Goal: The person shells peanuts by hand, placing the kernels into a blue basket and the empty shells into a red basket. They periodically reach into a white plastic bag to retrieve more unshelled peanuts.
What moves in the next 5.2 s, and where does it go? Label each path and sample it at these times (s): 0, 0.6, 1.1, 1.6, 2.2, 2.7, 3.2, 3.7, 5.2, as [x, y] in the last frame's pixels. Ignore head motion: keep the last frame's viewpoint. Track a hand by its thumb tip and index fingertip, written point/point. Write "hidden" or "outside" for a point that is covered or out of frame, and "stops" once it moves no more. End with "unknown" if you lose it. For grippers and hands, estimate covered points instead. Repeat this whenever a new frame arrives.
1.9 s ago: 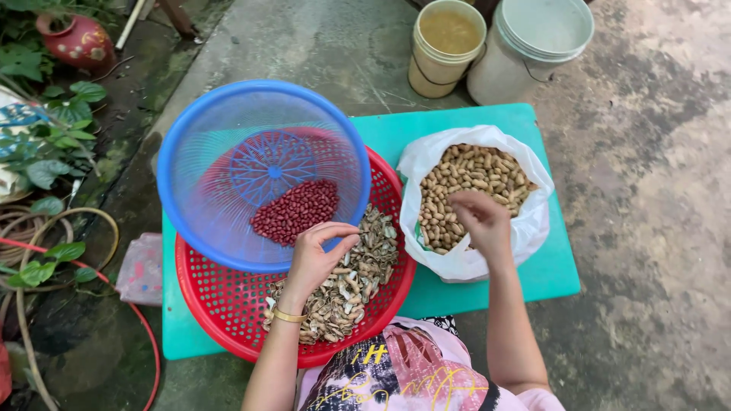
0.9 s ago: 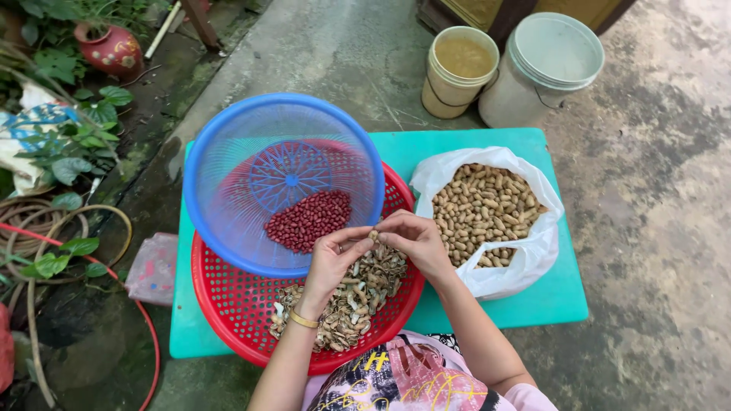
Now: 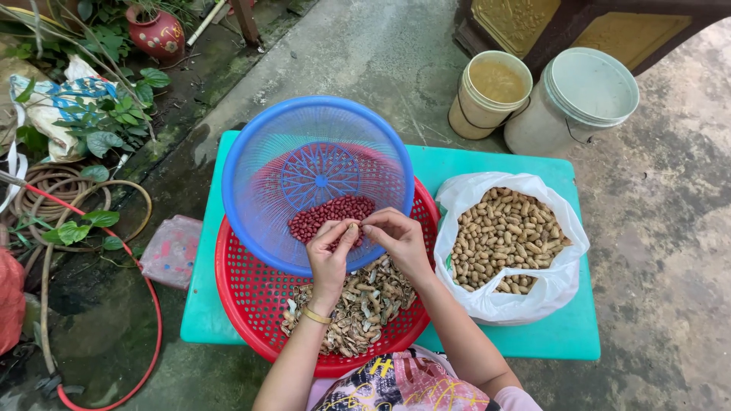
peanut in shell: [356, 226] [350, 223] [353, 214] [351, 215] [354, 206] [355, 206] [344, 207] [350, 213] [352, 208]
left hand: [355, 229]/[358, 220] [348, 227]/[344, 222] [348, 216]/[348, 209] [347, 220]/[345, 214] [348, 209]/[351, 205] [340, 207]/[345, 204] [341, 212]/[339, 199] [349, 222]/[346, 206] [350, 210]/[349, 197]
right hand: [368, 230]/[366, 224] [356, 226]/[352, 218] [358, 213]/[353, 210] [356, 218]/[353, 213] [358, 208]/[357, 205] [369, 198]/[366, 192] [355, 214]/[351, 209] [357, 216]/[352, 209] [357, 210]/[355, 206]

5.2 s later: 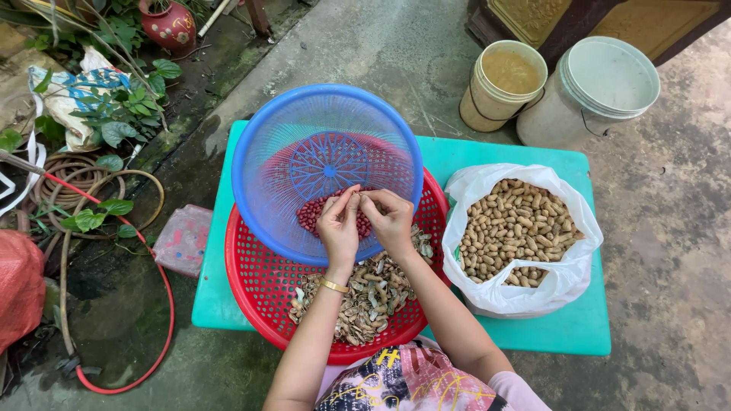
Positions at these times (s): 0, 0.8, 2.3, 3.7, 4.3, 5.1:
left hand: [357, 197]/[356, 184] [355, 207]/[357, 199] [337, 208]/[338, 200] [350, 210]/[349, 201] [484, 228]/[493, 228] [495, 226]/[499, 219]
right hand: [364, 197]/[362, 193] [367, 198]/[361, 196] [374, 188]/[370, 189] [379, 216]/[374, 210] [450, 294]/[445, 286] [499, 280]/[492, 274]

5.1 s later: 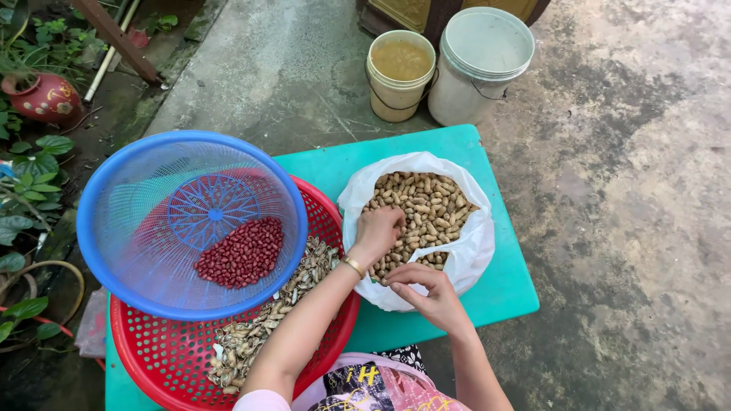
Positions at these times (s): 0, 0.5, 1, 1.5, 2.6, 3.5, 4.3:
peanut in shell: hidden [317, 253] [244, 265] [251, 253] [257, 227] [232, 254] [243, 244]
left hand: [399, 229]/[401, 221] [314, 260]/[316, 245] [242, 272]/[240, 257] [243, 255]/[241, 246] [241, 274]/[243, 261] [225, 261]/[221, 251] [229, 253]/[225, 244]
right hand: [396, 289]/[390, 285] [327, 260]/[324, 254] [255, 268]/[250, 260] [257, 249]/[252, 248] [256, 223]/[256, 222] [245, 254]/[237, 245] [261, 236]/[254, 234]

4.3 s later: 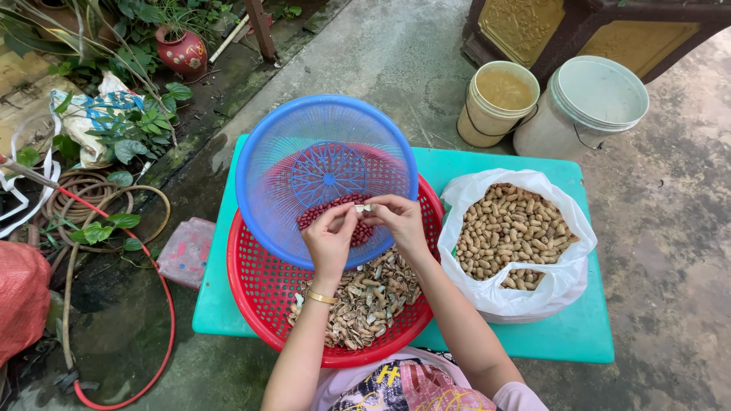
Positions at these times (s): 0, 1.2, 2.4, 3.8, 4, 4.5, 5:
peanut in shell: hidden hidden [372, 245] [350, 215] [362, 208] hidden hidden
left hand: [354, 212]/[352, 203] [437, 283]/[442, 265] [371, 246]/[371, 240] [339, 219]/[341, 210] [326, 210]/[326, 204] [382, 270]/[384, 251] [420, 283]/[424, 268]
right hand: [375, 206]/[368, 203] [474, 244]/[472, 232] [380, 255]/[380, 246] [362, 211]/[357, 206] [369, 209]/[365, 205] [473, 261]/[470, 254] [479, 245]/[487, 245]

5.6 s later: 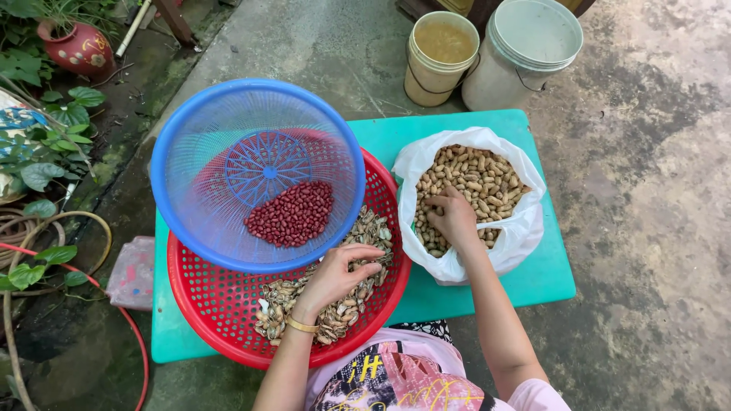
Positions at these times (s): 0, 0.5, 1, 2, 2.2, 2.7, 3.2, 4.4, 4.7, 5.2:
peanut in shell: hidden [354, 224] [299, 220] [290, 202] [299, 199] hidden hidden hidden hidden hidden
peanut in shell: hidden hidden hidden hidden hidden hidden hidden [290, 226] [283, 217] [290, 201]
left hand: [379, 268]/[381, 253] [353, 233]/[351, 217] [297, 223]/[298, 213] [275, 209]/[276, 199] [264, 208]/[258, 201] [329, 254]/[334, 241] [384, 259]/[390, 247] [292, 230]/[288, 216] [281, 222]/[279, 211] [250, 215]/[249, 210]
right hand: [430, 217]/[429, 204] [360, 234]/[358, 221] [319, 229]/[312, 219] [303, 197]/[296, 198] [305, 199]/[301, 197] [386, 244]/[379, 236] [448, 225]/[443, 216] [298, 224]/[292, 217] [290, 218]/[288, 214] [296, 202]/[294, 195]

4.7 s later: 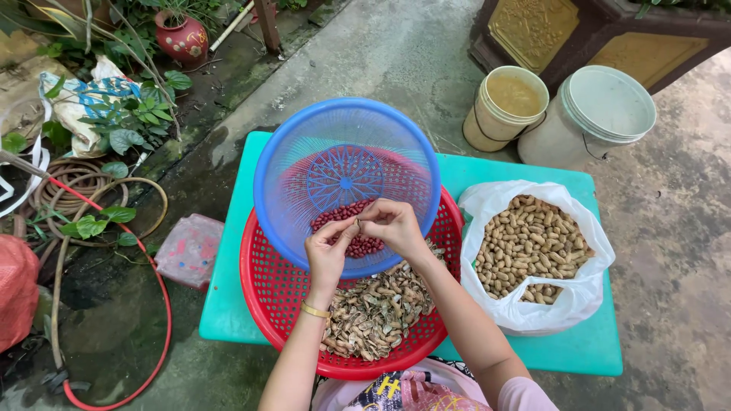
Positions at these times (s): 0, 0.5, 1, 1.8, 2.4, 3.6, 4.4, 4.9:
peanut in shell: [358, 223] [366, 209] hidden hidden hidden hidden hidden hidden
peanut in shell: hidden hidden hidden [501, 235] [414, 243] [376, 253] [376, 247] [372, 223]
left hand: [355, 227]/[355, 216] [329, 214]/[329, 209] [378, 265]/[384, 259] [439, 273]/[442, 263] [412, 250]/[411, 243] [379, 256]/[376, 244] [370, 249]/[372, 237] [360, 229]/[360, 215]
right hand: [364, 225]/[363, 220] [369, 211]/[369, 204] [416, 260]/[408, 249] [500, 243]/[501, 229] [423, 259]/[426, 236] [377, 262]/[373, 241] [381, 244]/[376, 236] [386, 220]/[379, 216]

